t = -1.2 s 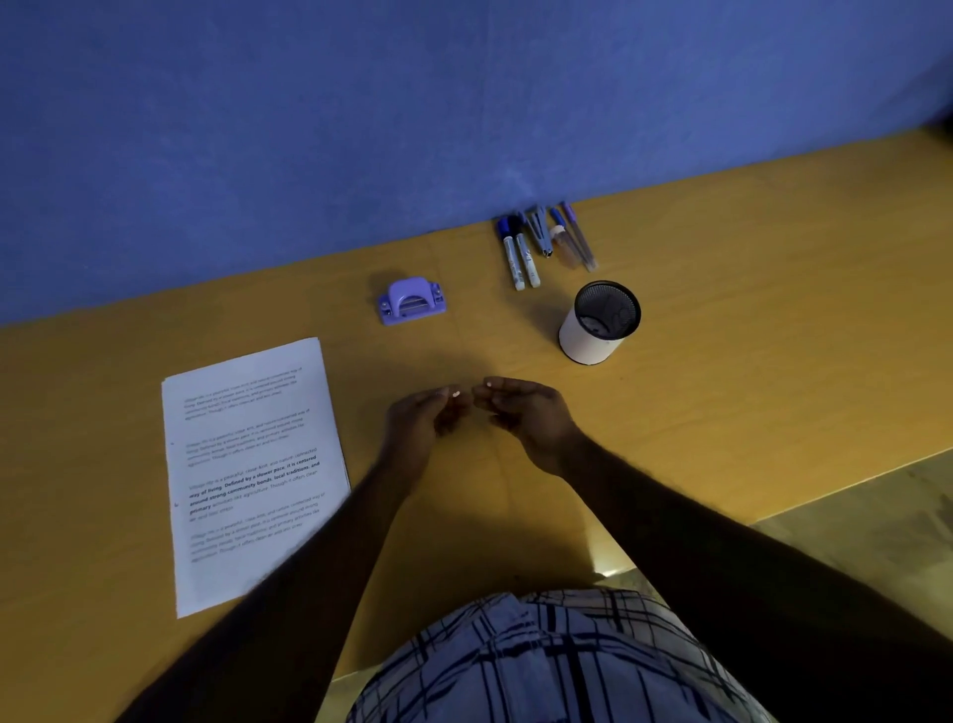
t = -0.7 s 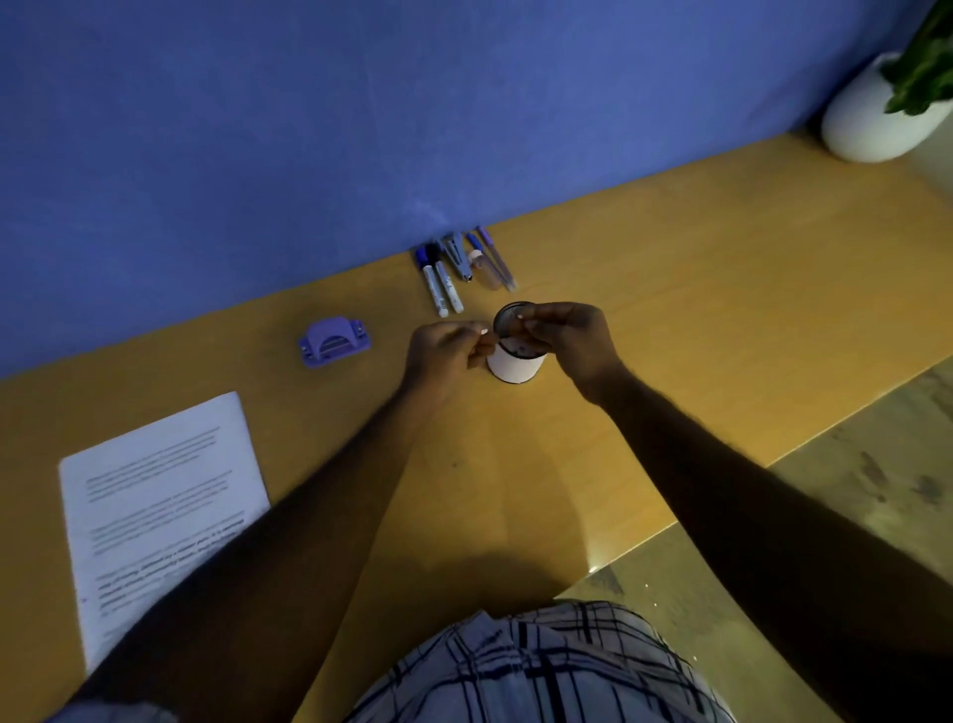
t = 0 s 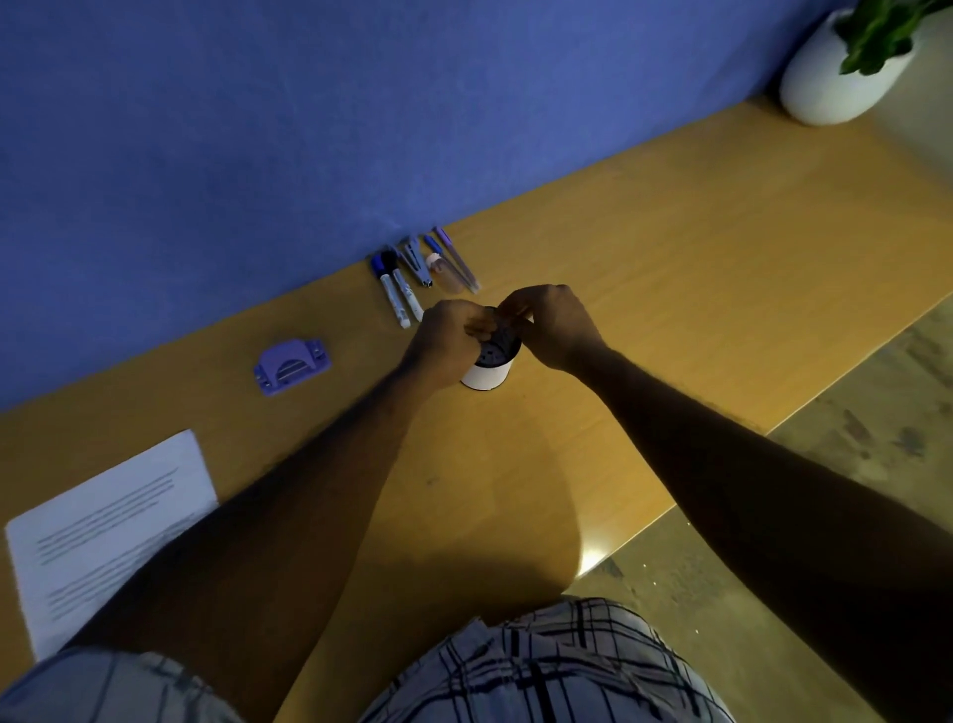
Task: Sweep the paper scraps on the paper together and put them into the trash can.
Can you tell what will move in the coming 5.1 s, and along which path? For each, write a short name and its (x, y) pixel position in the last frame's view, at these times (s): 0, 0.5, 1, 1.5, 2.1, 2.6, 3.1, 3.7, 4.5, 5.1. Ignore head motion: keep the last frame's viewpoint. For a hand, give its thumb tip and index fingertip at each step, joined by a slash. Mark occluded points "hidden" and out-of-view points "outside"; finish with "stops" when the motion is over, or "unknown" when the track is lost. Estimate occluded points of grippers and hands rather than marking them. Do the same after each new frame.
left hand: (473, 338)/(493, 317) (452, 325)/(472, 312) (365, 388)/(376, 395) (353, 487)/(352, 483) (357, 471)/(355, 467) (313, 469)/(312, 467) (314, 477)/(313, 477) (313, 483)/(311, 490) (387, 401)/(387, 402) (481, 330)/(472, 323)
right hand: (511, 318)/(502, 312) (507, 325)/(494, 313) (432, 384)/(425, 377) (405, 460)/(400, 457) (397, 463)/(390, 459) (366, 476)/(370, 467) (366, 474)/(355, 457) (368, 472)/(359, 474) (451, 365)/(449, 377) (505, 325)/(499, 320)

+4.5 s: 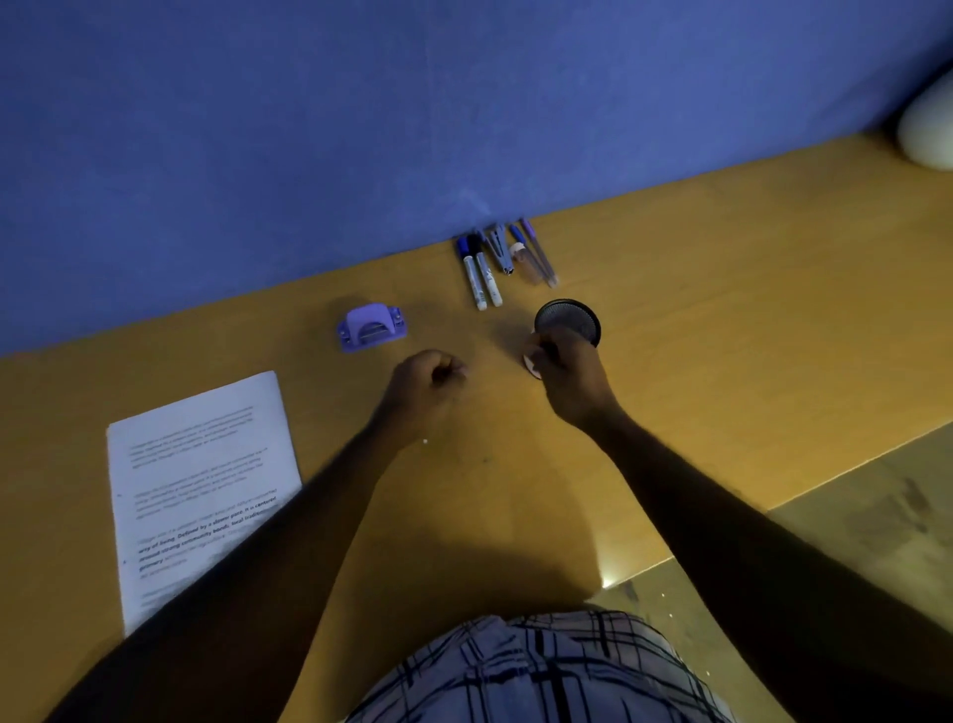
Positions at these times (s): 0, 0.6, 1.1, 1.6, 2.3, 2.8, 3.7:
left hand: (464, 372)/(463, 374) (564, 320)/(555, 312) (528, 326)/(537, 308) (429, 414)/(428, 406) (363, 451)/(364, 434) (368, 444)/(371, 428) (411, 399)/(413, 382)
right hand: (532, 348)/(529, 359) (589, 319)/(582, 313) (592, 318)/(579, 314) (473, 414)/(470, 406) (427, 438)/(423, 433) (442, 432)/(439, 423) (572, 313)/(571, 313)

